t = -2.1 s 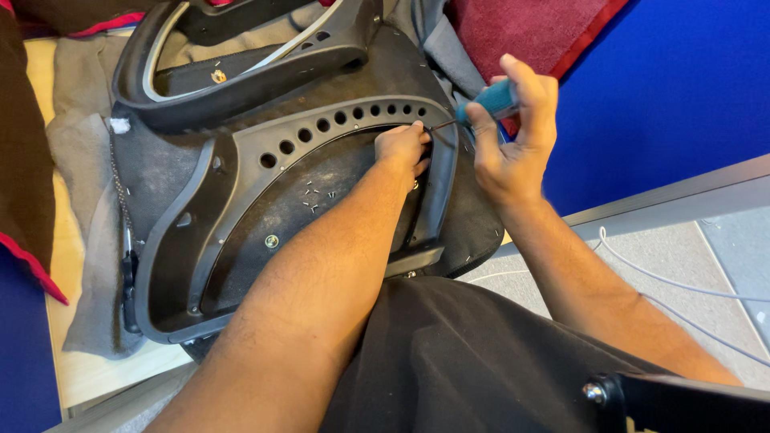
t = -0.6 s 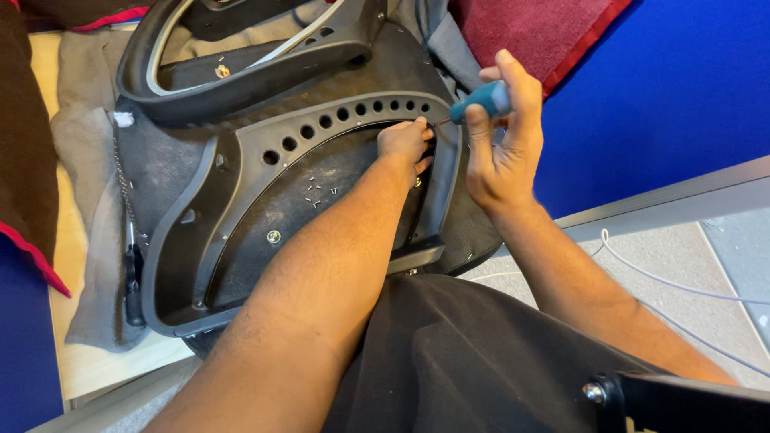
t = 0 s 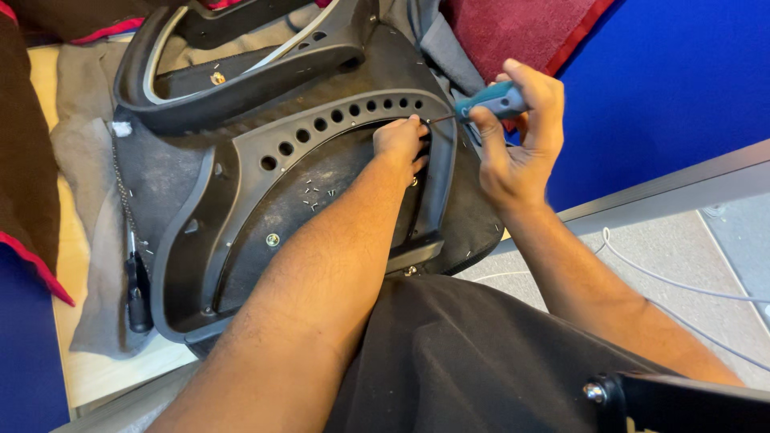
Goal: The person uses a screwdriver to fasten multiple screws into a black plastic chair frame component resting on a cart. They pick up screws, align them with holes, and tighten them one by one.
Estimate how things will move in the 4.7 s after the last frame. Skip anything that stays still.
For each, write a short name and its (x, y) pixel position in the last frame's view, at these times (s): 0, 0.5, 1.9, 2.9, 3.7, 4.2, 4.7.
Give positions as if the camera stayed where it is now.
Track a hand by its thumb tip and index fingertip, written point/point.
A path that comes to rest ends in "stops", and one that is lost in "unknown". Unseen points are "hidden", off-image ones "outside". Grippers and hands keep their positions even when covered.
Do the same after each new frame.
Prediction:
teal-handled screwdriver: (486, 103) (501, 138) (525, 156) (551, 153) (546, 150) (553, 146) (518, 147)
left hand: (415, 117)/(422, 120) (356, 141)/(359, 137) (376, 187)/(373, 184) (425, 183)/(428, 174) (427, 184)/(432, 171) (424, 191)/(426, 171) (426, 195)/(420, 178)
right hand: (467, 107)/(509, 73) (498, 130)/(560, 94) (551, 135)/(608, 109) (582, 130)/(634, 110) (589, 136)/(641, 104) (592, 137)/(648, 103) (527, 141)/(577, 107)

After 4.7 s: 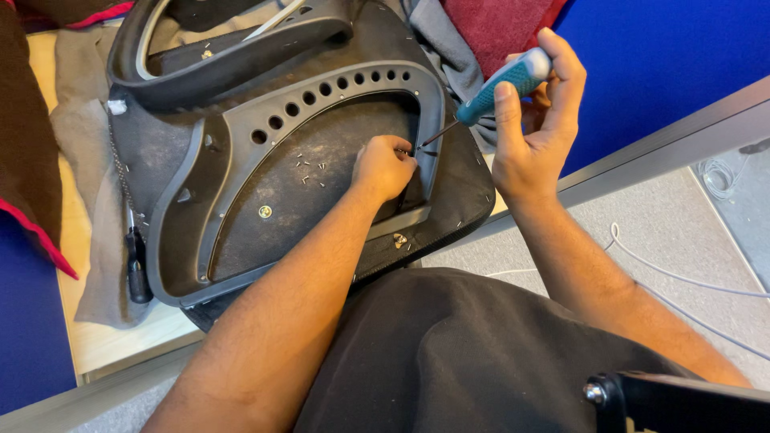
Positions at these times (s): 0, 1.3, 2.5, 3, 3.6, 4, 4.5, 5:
teal-handled screwdriver: (491, 96) (446, 97) (439, 101) (440, 104) (441, 105) (437, 102) (439, 105) (447, 104)
right hand: (499, 89)/(546, 50) (443, 105)/(471, 55) (448, 86)/(452, 41) (470, 96)/(457, 50) (434, 99)/(450, 48) (455, 108)/(450, 58) (451, 108)/(452, 60) (438, 99)/(461, 51)

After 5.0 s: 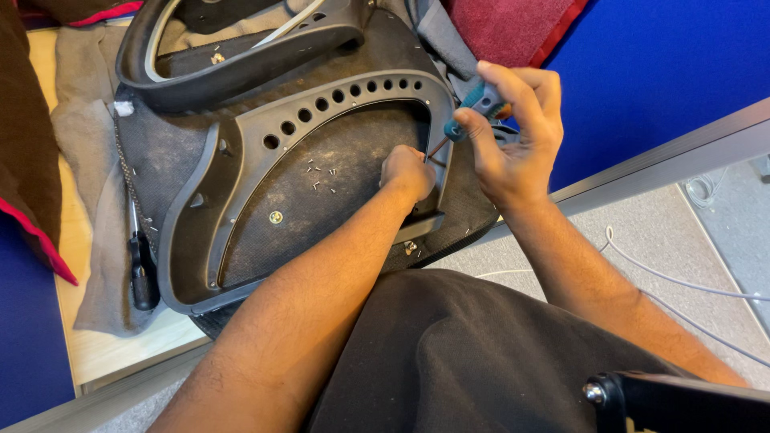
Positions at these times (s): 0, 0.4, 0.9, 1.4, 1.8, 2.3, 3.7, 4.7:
teal-handled screwdriver: (467, 115) (462, 117) (462, 115) (452, 119) (452, 116) (448, 120) (459, 112) (474, 115)
right hand: (458, 110)/(484, 63) (446, 118)/(471, 69) (476, 128)/(480, 73) (464, 137)/(465, 82) (462, 132)/(462, 77) (453, 126)/(449, 84) (460, 129)/(471, 74) (460, 118)/(492, 68)

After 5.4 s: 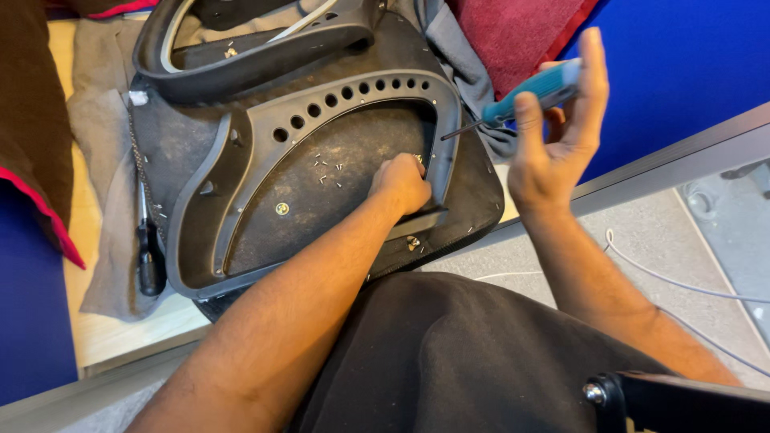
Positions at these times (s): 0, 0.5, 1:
teal-handled screwdriver: (520, 101) (521, 124) (519, 137)
black plastic armrest frame with holes: (312, 121) (299, 128) (287, 116)
left hand: (425, 184)/(420, 168) (451, 238)/(412, 187) (365, 164)/(355, 149)
right hand: (516, 97)/(585, 52) (532, 113)/(607, 82) (520, 126)/(603, 94)

